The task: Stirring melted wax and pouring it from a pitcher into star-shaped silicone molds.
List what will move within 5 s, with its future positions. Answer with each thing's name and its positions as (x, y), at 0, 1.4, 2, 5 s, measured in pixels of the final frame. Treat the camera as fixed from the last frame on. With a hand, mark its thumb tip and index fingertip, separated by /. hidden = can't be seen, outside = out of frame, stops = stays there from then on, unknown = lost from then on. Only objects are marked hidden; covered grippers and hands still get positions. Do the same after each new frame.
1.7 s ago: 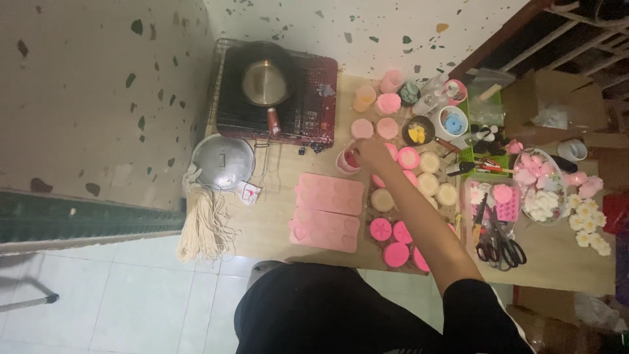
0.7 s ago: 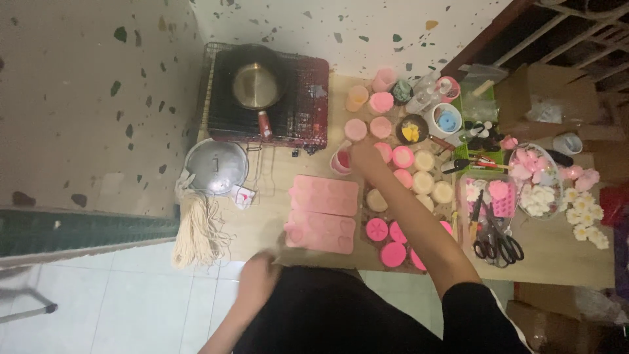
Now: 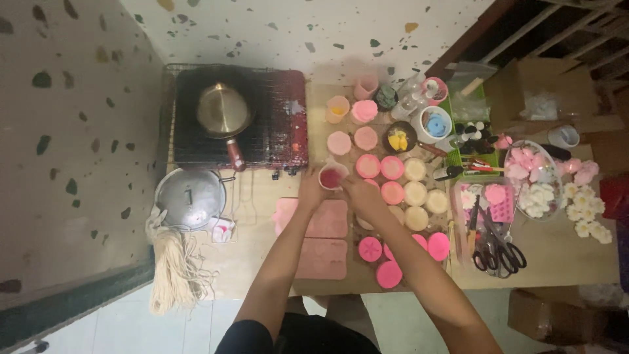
translucent plastic pitcher: (332, 177) (331, 179) (330, 179) (427, 245)
left hand: (339, 192)/(327, 165) (334, 193)/(323, 168) (332, 196)/(323, 170) (424, 305)/(419, 218)

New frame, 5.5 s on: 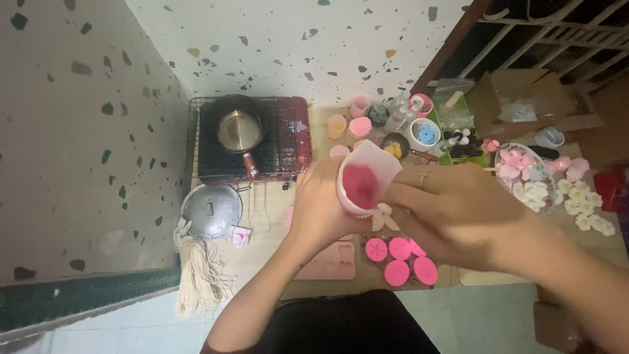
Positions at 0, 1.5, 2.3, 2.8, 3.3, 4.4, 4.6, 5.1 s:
translucent plastic pitcher: (365, 182) (358, 186) (361, 190) (359, 192) (357, 195) stops
long metal spoon: (371, 200) (364, 205) (370, 197) (373, 210) (368, 205) (365, 198) (362, 195) (361, 193)
left hand: (377, 219)/(360, 173) (373, 226)/(356, 170) (373, 229)/(359, 179) (375, 226)/(354, 177) (360, 232)/(357, 188) (362, 232)/(352, 178) stops
right hand: (402, 206)/(388, 189) (385, 230)/(373, 211) (390, 226)/(386, 211) (401, 213)/(382, 198) (393, 211)/(380, 195) (386, 212)/(374, 198) (382, 215)/(371, 202) (374, 209)/(365, 194)

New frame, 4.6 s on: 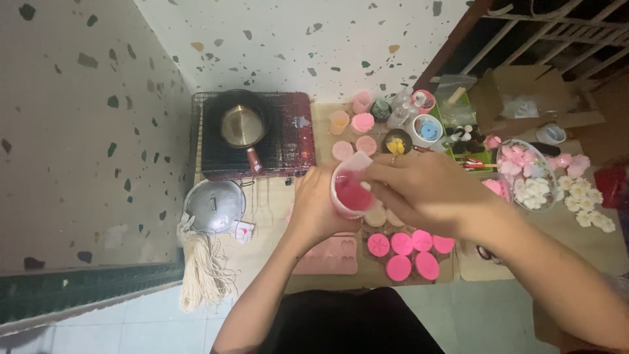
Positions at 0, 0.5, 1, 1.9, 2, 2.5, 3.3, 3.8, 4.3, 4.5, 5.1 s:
translucent plastic pitcher: (352, 187) (350, 188) (349, 190) (337, 189) (334, 190) (307, 190) (291, 195) (289, 195) (285, 197) (285, 200) (282, 206)
long metal spoon: (358, 181) (356, 178) (353, 181) (340, 194) (331, 184) (299, 192) (282, 207) (285, 211) (281, 215) (282, 215) (276, 220)
left hand: (359, 220)/(347, 168) (358, 221)/(345, 169) (357, 221)/(343, 178) (347, 221)/(333, 171) (344, 222)/(329, 172) (320, 220)/(299, 180) (307, 222)/(279, 181) (306, 223)/(277, 183) (303, 220)/(275, 187) (304, 218)/(277, 189) (303, 225)/(274, 196)
right hand: (377, 201)/(366, 188) (369, 194)/(361, 180) (366, 198)/(359, 189) (355, 201)/(349, 190) (349, 200)/(341, 188) (322, 206)/(308, 192) (303, 205)/(291, 192) (303, 206)/(294, 195) (300, 212)/(292, 204) (300, 217)/(290, 207) (301, 229)/(290, 218)

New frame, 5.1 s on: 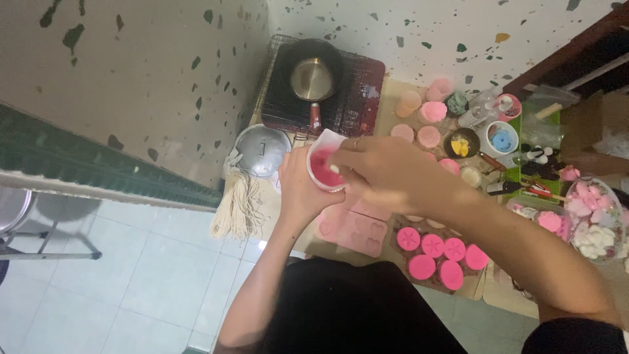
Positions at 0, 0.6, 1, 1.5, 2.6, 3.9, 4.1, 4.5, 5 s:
translucent plastic pitcher: (327, 163) (326, 164) (327, 166) (326, 167) (294, 149) (383, 170) (402, 178) (418, 197) (423, 197)
long metal spoon: (329, 164) (332, 159) (324, 162) (326, 161) (358, 119) (328, 99) stops
left hand: (341, 188)/(323, 151) (338, 192)/(321, 151) (339, 193)/(319, 157) (338, 194)/(320, 155) (309, 175)/(284, 143) (382, 173)/(363, 141) (400, 182)/(384, 148) (413, 204)/(402, 170) (419, 206)/(414, 179)
right hand: (346, 183)/(338, 171) (342, 176)/(334, 166) (336, 181)/(330, 175) (335, 181)/(332, 173) (407, 138)/(397, 133) (374, 184)/(394, 164) (393, 190)/(411, 173) (410, 206)/(427, 193) (417, 210)/(431, 202)

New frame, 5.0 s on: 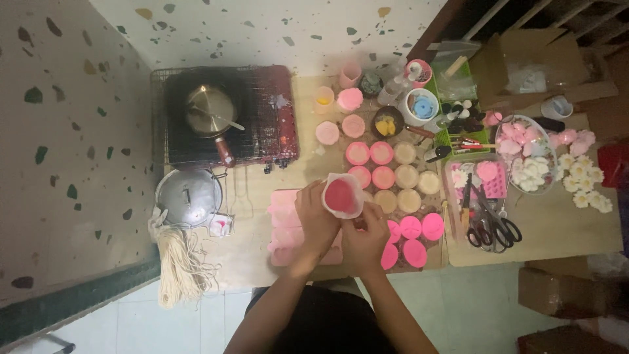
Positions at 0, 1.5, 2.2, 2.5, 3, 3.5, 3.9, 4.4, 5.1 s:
translucent plastic pitcher: (343, 197) (393, 150) (376, 144) (375, 129) (367, 123) stops
left hand: (345, 204)/(328, 180) (367, 141)/(382, 136) (335, 159)/(349, 150) (306, 160)/(331, 143) (292, 189)/(306, 174) (288, 203)/(302, 188) (288, 205)/(303, 189) (293, 203)/(307, 188) (295, 204)/(308, 189)
right hand: (340, 215)/(351, 201) (414, 153)/(420, 145) (397, 144)/(398, 137) (393, 124)/(393, 121) (381, 116)/(379, 112) stops

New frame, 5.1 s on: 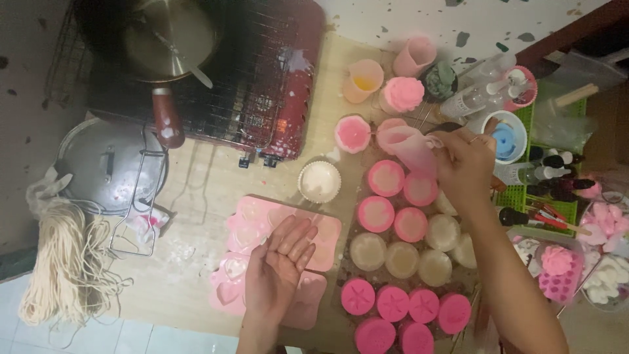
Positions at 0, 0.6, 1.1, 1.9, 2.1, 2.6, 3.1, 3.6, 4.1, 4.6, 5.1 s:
translucent plastic pitcher: (408, 147) (407, 143) (411, 143) (405, 147) (411, 143) (438, 151) (443, 163) (444, 163) (447, 162) stops
left hand: (264, 241)/(293, 218) (264, 241)/(292, 219) (266, 243)/(295, 220) (267, 243)/(296, 221) (268, 243)/(297, 221) (273, 244)/(303, 223) (278, 245)/(307, 225) stops
right hand: (435, 145)/(431, 138) (434, 140)/(432, 134) (436, 136)/(436, 129) (430, 142)/(426, 136) (438, 139)/(440, 132) (468, 146)/(469, 140) (469, 161)/(470, 150) (471, 160)/(469, 151) (475, 159)/(472, 148) (473, 157)/(471, 149) (474, 153)/(472, 145)

